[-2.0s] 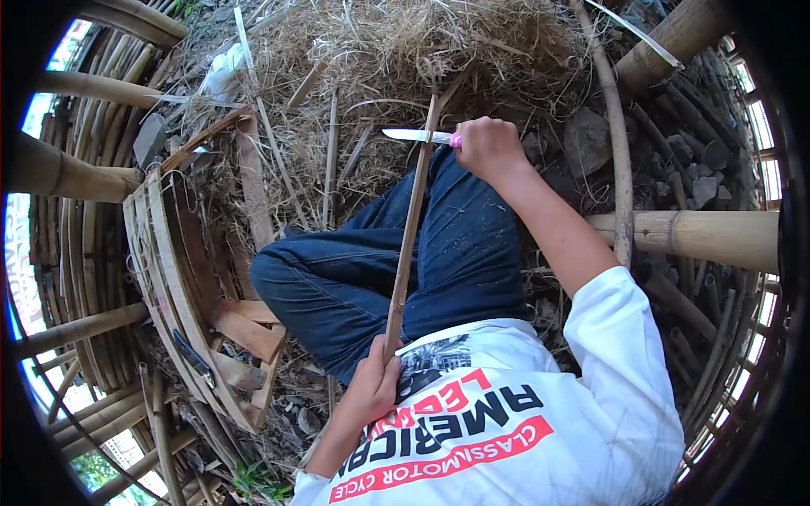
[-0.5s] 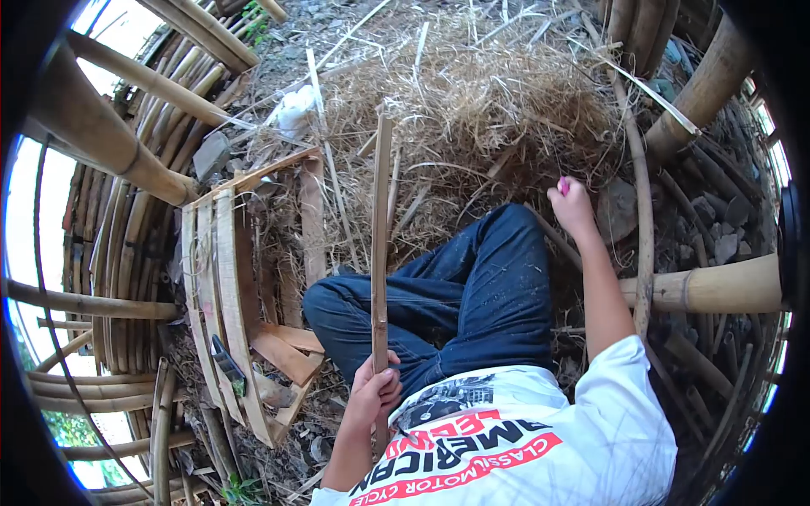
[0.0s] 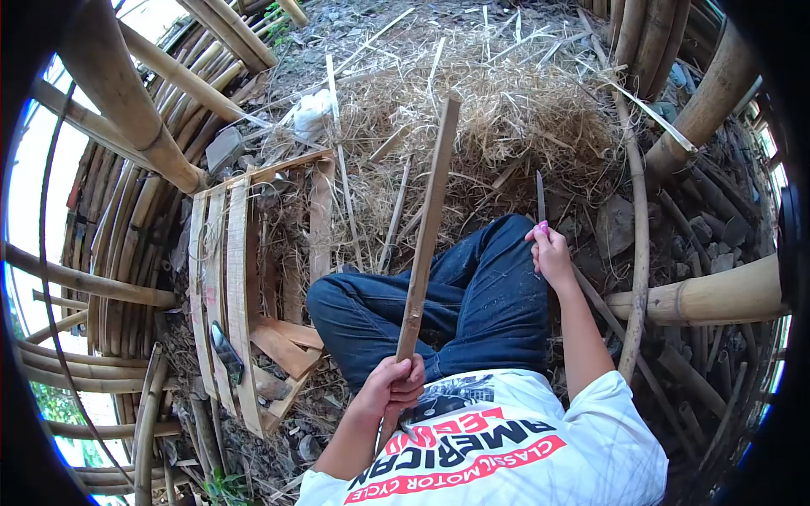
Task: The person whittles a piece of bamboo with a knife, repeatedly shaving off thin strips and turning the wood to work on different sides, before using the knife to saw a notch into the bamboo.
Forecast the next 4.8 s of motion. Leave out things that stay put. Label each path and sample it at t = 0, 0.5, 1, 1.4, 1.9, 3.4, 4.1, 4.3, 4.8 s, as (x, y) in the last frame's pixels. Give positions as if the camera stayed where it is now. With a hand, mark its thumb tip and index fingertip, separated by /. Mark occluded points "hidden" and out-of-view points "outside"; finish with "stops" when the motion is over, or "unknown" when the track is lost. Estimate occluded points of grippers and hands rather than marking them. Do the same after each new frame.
long flat bamboo strip: (416, 288) (462, 313) (475, 327) (476, 325) (474, 325) (473, 323) stops
knife with pink handle: (543, 220) (515, 267) (486, 301) (490, 306) (491, 306) (491, 303) (488, 300) (477, 291) (476, 292)
left hand: (405, 353)/(410, 376) (453, 340)/(447, 360) (467, 350)/(466, 363) (466, 351)/(466, 363) (468, 352)/(467, 361) (467, 350)/(465, 360) stops
right hand: (536, 223)/(528, 236) (507, 271)/(517, 279) (494, 303)/(502, 319) (496, 306)/(506, 324) (494, 308)/(506, 323) (492, 305)/(508, 314) (491, 303)/(509, 309) (479, 296)/(498, 303) (477, 297)/(496, 302)

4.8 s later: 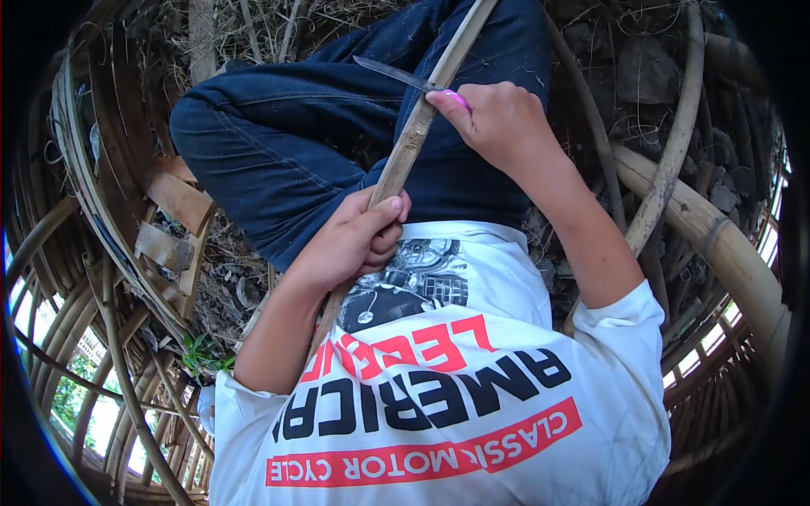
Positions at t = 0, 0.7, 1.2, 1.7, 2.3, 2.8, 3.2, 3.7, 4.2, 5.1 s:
long flat bamboo strip: (410, 143) (412, 141) (412, 141) (412, 141) (405, 145) (396, 158) (336, 164) (251, 85) (286, 75) (411, 89)
knife with pink handle: (430, 89) (429, 83) (456, 87) (440, 77) (463, 51) (490, 3) outside (624, 21) (611, 28) (779, 238)
right hand: (431, 98)/(466, 111) (428, 90)/(457, 92) (465, 96)/(501, 108) (443, 86)/(480, 93) (472, 58)/(505, 66) (499, 8)/(529, 21) outside (628, 16)/(611, 35) (618, 31)/(590, 37) unknown

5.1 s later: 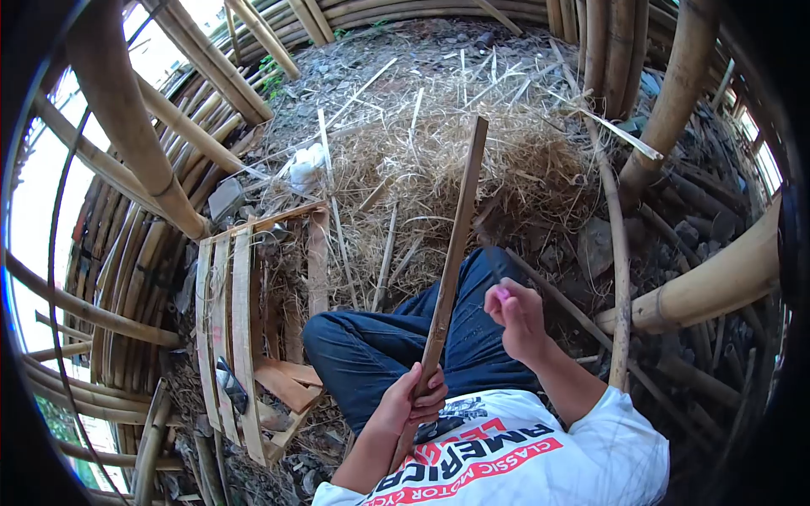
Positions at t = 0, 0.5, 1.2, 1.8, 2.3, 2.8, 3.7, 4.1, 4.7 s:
long flat bamboo strip: (443, 310) (456, 310) (445, 328) (460, 352) stops
knife with pink handle: (500, 290) (469, 303) (453, 312) (469, 331) (475, 334) (474, 331) stops
left hand: (415, 353)/(429, 383) (435, 359)/(440, 378) (454, 379)/(440, 378) (461, 390)/(448, 387) (461, 388)/(449, 384) (457, 384)/(452, 384) (456, 379)/(454, 381) stops
right hand: (510, 287)/(491, 303) (474, 311)/(483, 316) (453, 317)/(475, 323) (469, 333)/(482, 341) (475, 333)/(487, 344) (476, 330)/(490, 342) stops

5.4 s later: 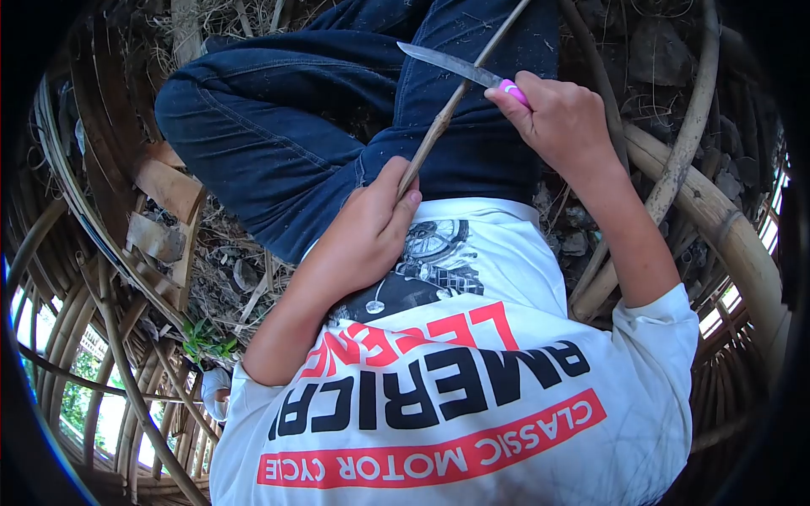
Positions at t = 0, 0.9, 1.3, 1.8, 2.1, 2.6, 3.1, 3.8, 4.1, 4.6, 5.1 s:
long flat bamboo strip: (439, 124) (399, 96) (445, 95) (467, 135) (468, 126) (437, 88) (471, 108) (455, 134) (454, 128) (448, 135) (440, 148)
knife with pink handle: (485, 78) (541, 41) outside hidden hidden (636, 21) (570, 68) (476, 82) (471, 81) (468, 75) (470, 71)
left hand: (417, 191)/(411, 193) (389, 173)/(386, 179) (389, 226)/(384, 222) (386, 296)/(382, 276) (384, 303)/(377, 284) (379, 275)/(380, 259) (439, 254)/(427, 227) (456, 244)/(430, 216) (451, 246)/(426, 220) (444, 242)/(424, 220) (440, 243)/(420, 222)
right hand: (491, 91)/(531, 99) (536, 51)/(554, 81) outside/(599, 5) unknown

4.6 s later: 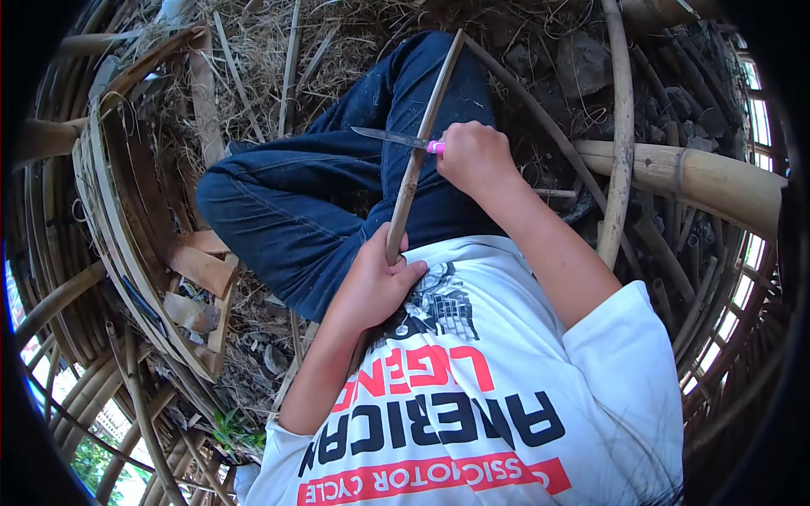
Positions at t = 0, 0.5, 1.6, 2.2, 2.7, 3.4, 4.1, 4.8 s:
long flat bamboo strip: (409, 185) (405, 194) (405, 188) (402, 175) (380, 169) (376, 157) (385, 175) (399, 185)
knife with pink handle: (420, 144) (421, 141) (465, 28) (460, 11) (509, 8) (483, 83) (406, 126) (415, 140)
left hand: (425, 262)/(406, 248) (423, 264)/(404, 251) (417, 288)/(399, 264) (414, 284)/(395, 259) (405, 282)/(381, 256) (406, 283)/(375, 249) (414, 272)/(387, 243) (424, 273)/(402, 244)
right hand: (438, 147)/(455, 147) (444, 143)/(456, 141) (474, 33)/(493, 39) (471, 16)/(488, 23) (510, 12)/(524, 23) (466, 67)/(480, 95) (420, 120)/(443, 133) (437, 141)/(451, 142)

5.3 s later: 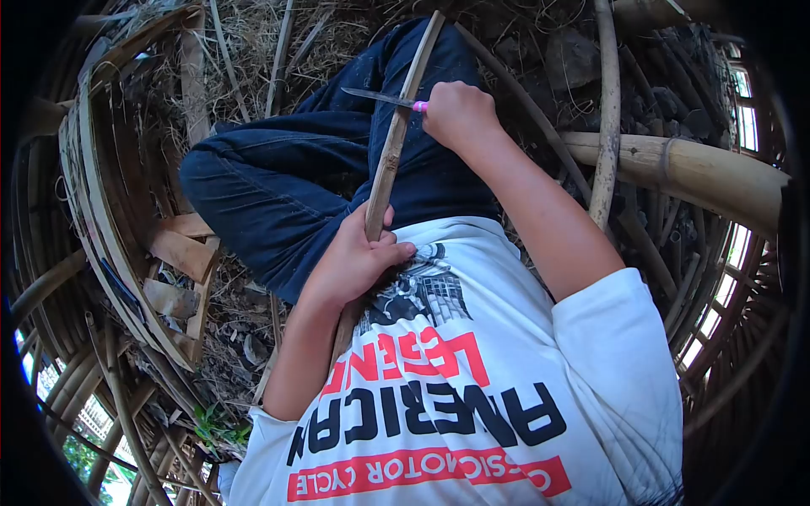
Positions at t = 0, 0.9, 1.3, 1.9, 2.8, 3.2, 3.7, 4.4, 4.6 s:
long flat bamboo strip: (390, 158) (385, 158) (389, 162) (389, 138) (372, 107) (371, 120) (391, 162) (388, 162) (383, 161)
knife with pink handle: (408, 104) (405, 98) (465, 42) (498, 12) (452, 21) (396, 68) (413, 113) (417, 118) (402, 109)
left hand: (413, 246)/(393, 217) (411, 241)/(388, 215) (415, 260)/(393, 225) (405, 259)/(381, 224) (388, 201)/(368, 199) (364, 192)/(361, 209) (383, 217)/(378, 226) (383, 211)/(385, 226) (378, 206)/(383, 224)
right hand: (426, 108)/(444, 106) (428, 98)/(439, 96) (473, 49)/(490, 56) (499, 18)/(512, 28) (462, 17)/(455, 39) (408, 67)/(428, 84) (423, 113)/(440, 139) (422, 120)/(441, 146) (408, 112)/(427, 139)

